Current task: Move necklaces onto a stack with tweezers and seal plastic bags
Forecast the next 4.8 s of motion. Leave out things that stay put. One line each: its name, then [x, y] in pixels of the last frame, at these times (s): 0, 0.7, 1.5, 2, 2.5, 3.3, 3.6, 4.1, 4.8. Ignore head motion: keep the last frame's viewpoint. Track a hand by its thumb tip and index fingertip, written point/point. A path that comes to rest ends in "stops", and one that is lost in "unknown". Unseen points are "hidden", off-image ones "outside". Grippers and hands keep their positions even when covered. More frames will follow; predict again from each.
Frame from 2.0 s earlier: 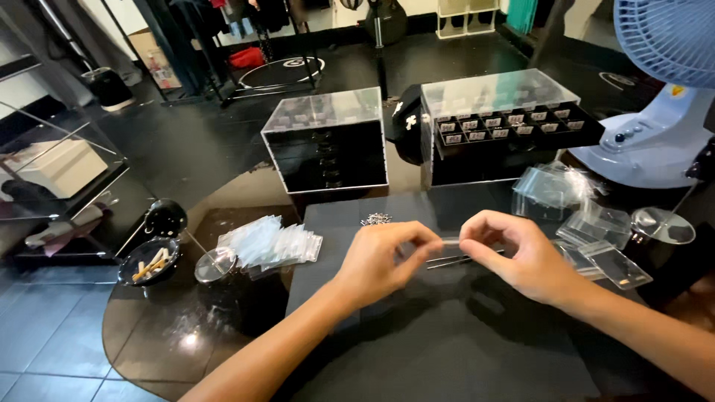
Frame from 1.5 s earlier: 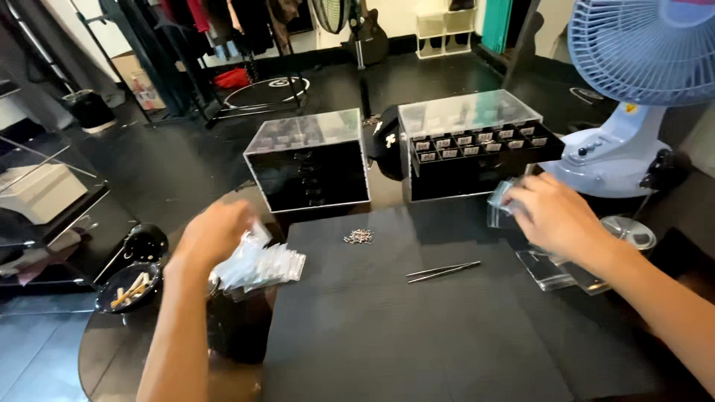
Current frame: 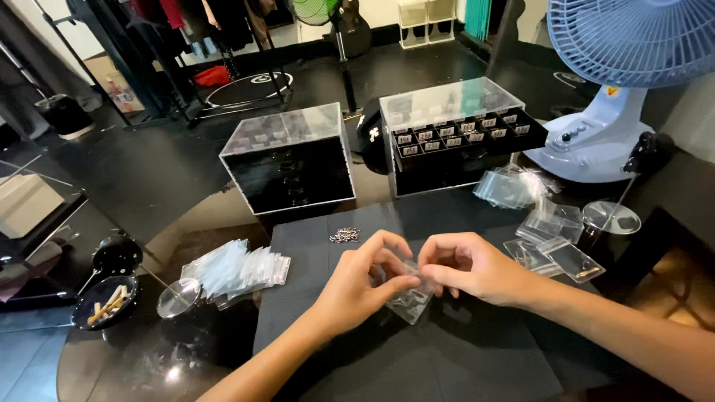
metal tweezers: [415, 271] [415, 271] [415, 271] [420, 259] [418, 244] [407, 260] [405, 266] [408, 250] [360, 227]
small clear zip bag: [410, 295] [413, 297] [401, 266] [373, 252] [381, 256] [392, 267] [394, 271] [387, 262] [325, 218]
left hand: [419, 282]/[407, 261] [408, 275]/[415, 278] [408, 276]/[410, 244] [385, 260]/[382, 230] [396, 267]/[393, 233] [404, 277]/[404, 243] [407, 279]/[409, 247] [399, 273]/[397, 242] [340, 224]/[328, 201]
right hand: [421, 269]/[425, 280] [419, 272]/[431, 282] [423, 251]/[421, 257] [442, 252]/[443, 257] [439, 242]/[431, 244] [423, 258]/[415, 261] [425, 259]/[420, 265] [430, 250]/[427, 252] [388, 221]/[385, 221]

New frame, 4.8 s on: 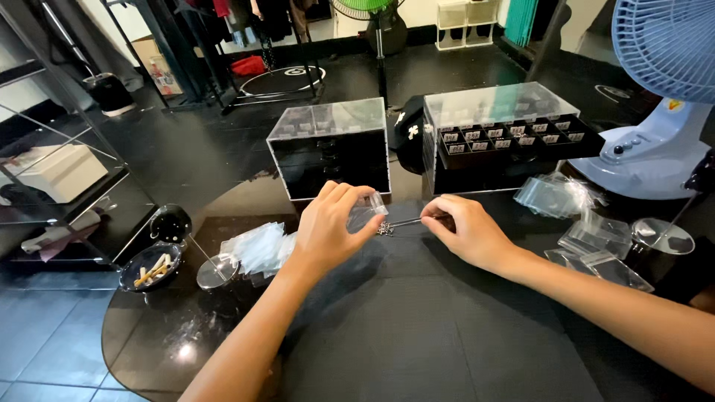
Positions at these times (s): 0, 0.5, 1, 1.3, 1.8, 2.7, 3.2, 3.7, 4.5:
metal tweezers: [410, 222] [475, 267] [475, 267] [475, 267] [475, 267] [475, 267] hidden hidden hidden
small clear zip bag: [368, 211] [429, 256] [449, 286] [446, 274] [426, 247] hidden hidden hidden hidden
small clear zip bag: hidden hidden hidden hidden hidden hidden [449, 262] [457, 293] [451, 280]
left hand: [382, 218]/[372, 195] [436, 247]/[428, 236] [453, 265]/[450, 263] [451, 259]/[445, 260] [417, 228]/[419, 229] [326, 196]/[331, 190] [454, 256]/[461, 248] [462, 275]/[463, 273] [480, 296]/[452, 266]
right hand: [428, 220]/[424, 220] [470, 248]/[462, 240] [461, 263]/[457, 262] [461, 260]/[454, 260] [476, 230]/[459, 232] [543, 199]/[545, 197] [455, 292]/[453, 277] [468, 274]/[469, 287] [462, 266]/[458, 277]

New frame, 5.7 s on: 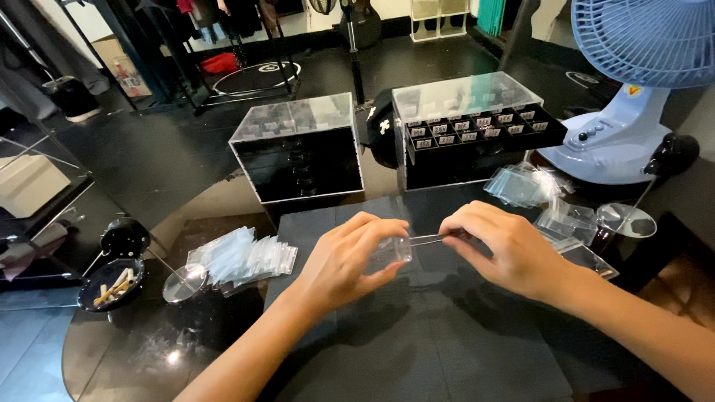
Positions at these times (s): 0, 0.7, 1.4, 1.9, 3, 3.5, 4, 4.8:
metal tweezers: [431, 238] [429, 254] [392, 222] [401, 241] [427, 264] stops
small clear zip bag: [390, 251] [405, 266] [328, 196] [349, 213] [415, 266] [412, 254] [253, 222] hidden
left hand: [401, 261]/[407, 235] [414, 265]/[426, 245] [350, 207]/[333, 178] [347, 201]/[350, 190] [416, 249]/[410, 256] [409, 245]/[406, 247] [244, 210]/[257, 209] [352, 232]/[361, 228]
right hand: [448, 241]/[443, 235] [434, 257]/[429, 259] [413, 219]/[413, 218] [425, 236]/[425, 231] [424, 247]/[422, 255] [426, 243]/[427, 244] [506, 205]/[517, 191] [516, 203]/[522, 200]

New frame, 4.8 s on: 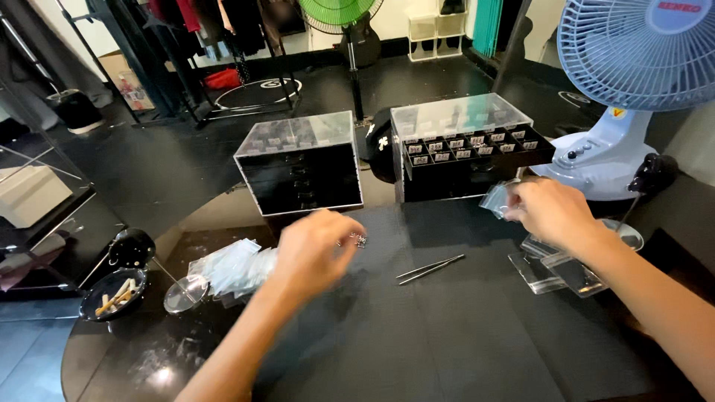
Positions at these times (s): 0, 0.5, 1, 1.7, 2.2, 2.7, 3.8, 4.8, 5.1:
metal tweezers: [430, 269] [430, 269] [430, 269] [430, 269] [430, 269] [430, 269] [430, 269] [417, 243] [412, 260]
small clear zip bag: hidden [501, 201] [436, 230] [402, 258] [409, 270] [410, 283] [403, 258] [382, 249] [397, 273]
left hand: [352, 241]/[360, 237] [373, 264]/[380, 265] [390, 270]/[395, 268] [406, 266]/[395, 239] [407, 264]/[413, 243] [402, 263]/[410, 272] [406, 263]/[412, 241] [389, 258]/[394, 227] [403, 275]/[412, 251]
right hand: [508, 216]/[514, 213] [506, 212]/[513, 218] [452, 239]/[444, 237] [424, 273]/[413, 260] [422, 262]/[415, 263] [418, 274]/[414, 280] [430, 245]/[424, 240] [437, 244]/[432, 242] [424, 261]/[421, 264]

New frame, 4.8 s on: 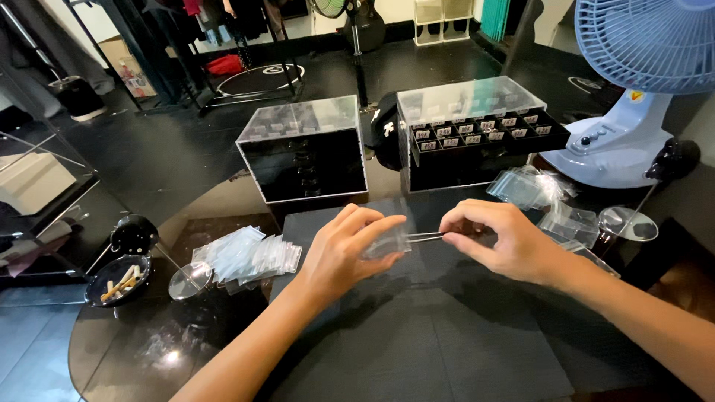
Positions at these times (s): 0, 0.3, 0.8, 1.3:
metal tweezers: [429, 237] [423, 254] [427, 242] [377, 219]
small clear zip bag: [389, 241] [404, 266] [401, 257] [304, 191]
left hand: [396, 250]/[402, 218] [410, 267]/[421, 243] [409, 265]/[416, 237] [321, 196]/[308, 172]
right hand: [446, 236]/[441, 234] [432, 253]/[429, 256] [435, 240]/[432, 244] [402, 213]/[400, 211]

